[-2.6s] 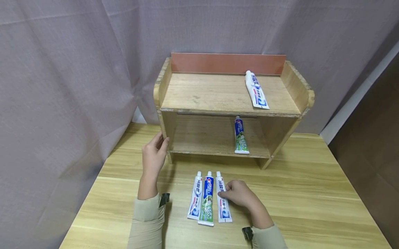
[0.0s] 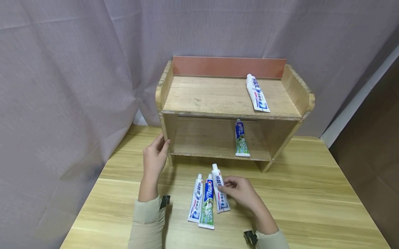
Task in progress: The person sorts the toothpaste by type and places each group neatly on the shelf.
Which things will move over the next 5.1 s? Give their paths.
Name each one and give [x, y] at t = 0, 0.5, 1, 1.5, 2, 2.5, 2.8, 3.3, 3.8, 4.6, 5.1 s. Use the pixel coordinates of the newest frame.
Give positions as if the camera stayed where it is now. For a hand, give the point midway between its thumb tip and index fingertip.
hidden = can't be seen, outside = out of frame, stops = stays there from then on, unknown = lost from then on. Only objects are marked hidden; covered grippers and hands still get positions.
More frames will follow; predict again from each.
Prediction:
white toothpaste tube: [219, 189] [220, 187] [221, 186] [221, 183] [220, 180] [220, 178] [220, 176] [220, 175] [221, 174] [219, 170] [218, 168]
right hand: [226, 186] [227, 184] [227, 183] [227, 181] [227, 179] [227, 176] [227, 175] [227, 174] [228, 173] [226, 169] [226, 167]

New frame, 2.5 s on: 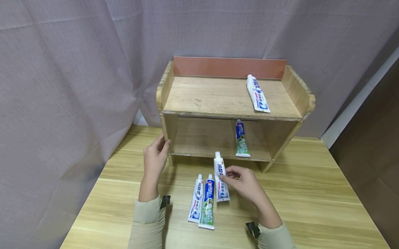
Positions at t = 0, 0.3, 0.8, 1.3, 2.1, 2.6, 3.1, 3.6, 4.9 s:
white toothpaste tube: [221, 178] [221, 176] [221, 175] [221, 174] [220, 170] [219, 168] [218, 167] [217, 166] [217, 161]
right hand: [227, 177] [227, 176] [227, 175] [228, 173] [226, 169] [226, 168] [225, 166] [224, 166] [224, 161]

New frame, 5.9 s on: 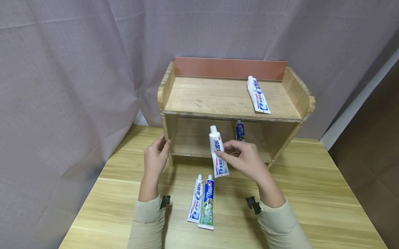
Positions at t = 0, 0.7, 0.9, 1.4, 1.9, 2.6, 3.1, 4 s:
white toothpaste tube: [218, 152] [218, 142] [218, 142] [219, 138] [219, 131] [221, 120] [224, 109] [224, 95]
right hand: [225, 152] [225, 142] [226, 142] [226, 139] [227, 131] [228, 118] [230, 106] [230, 91]

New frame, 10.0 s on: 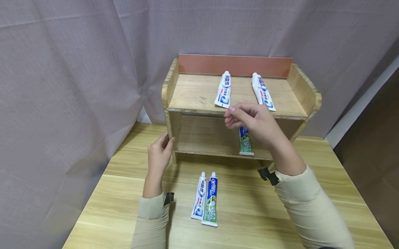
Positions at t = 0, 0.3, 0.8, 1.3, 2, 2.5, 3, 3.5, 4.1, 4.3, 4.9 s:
right hand: [234, 114] [235, 122] [237, 135] [235, 151] [230, 170] [228, 176] [226, 180] [224, 185] [220, 192] stops

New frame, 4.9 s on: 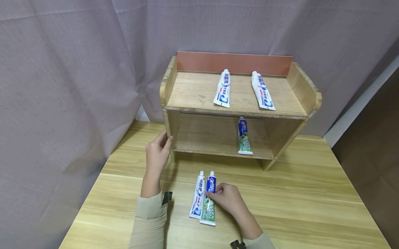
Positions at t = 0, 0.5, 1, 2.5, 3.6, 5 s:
blue and green Crest toothpaste tube: [209, 199] [209, 199] [213, 198] [216, 194] [216, 191] [215, 189]
right hand: [217, 193] [217, 194] [219, 193] [221, 189] [222, 186] [222, 185]

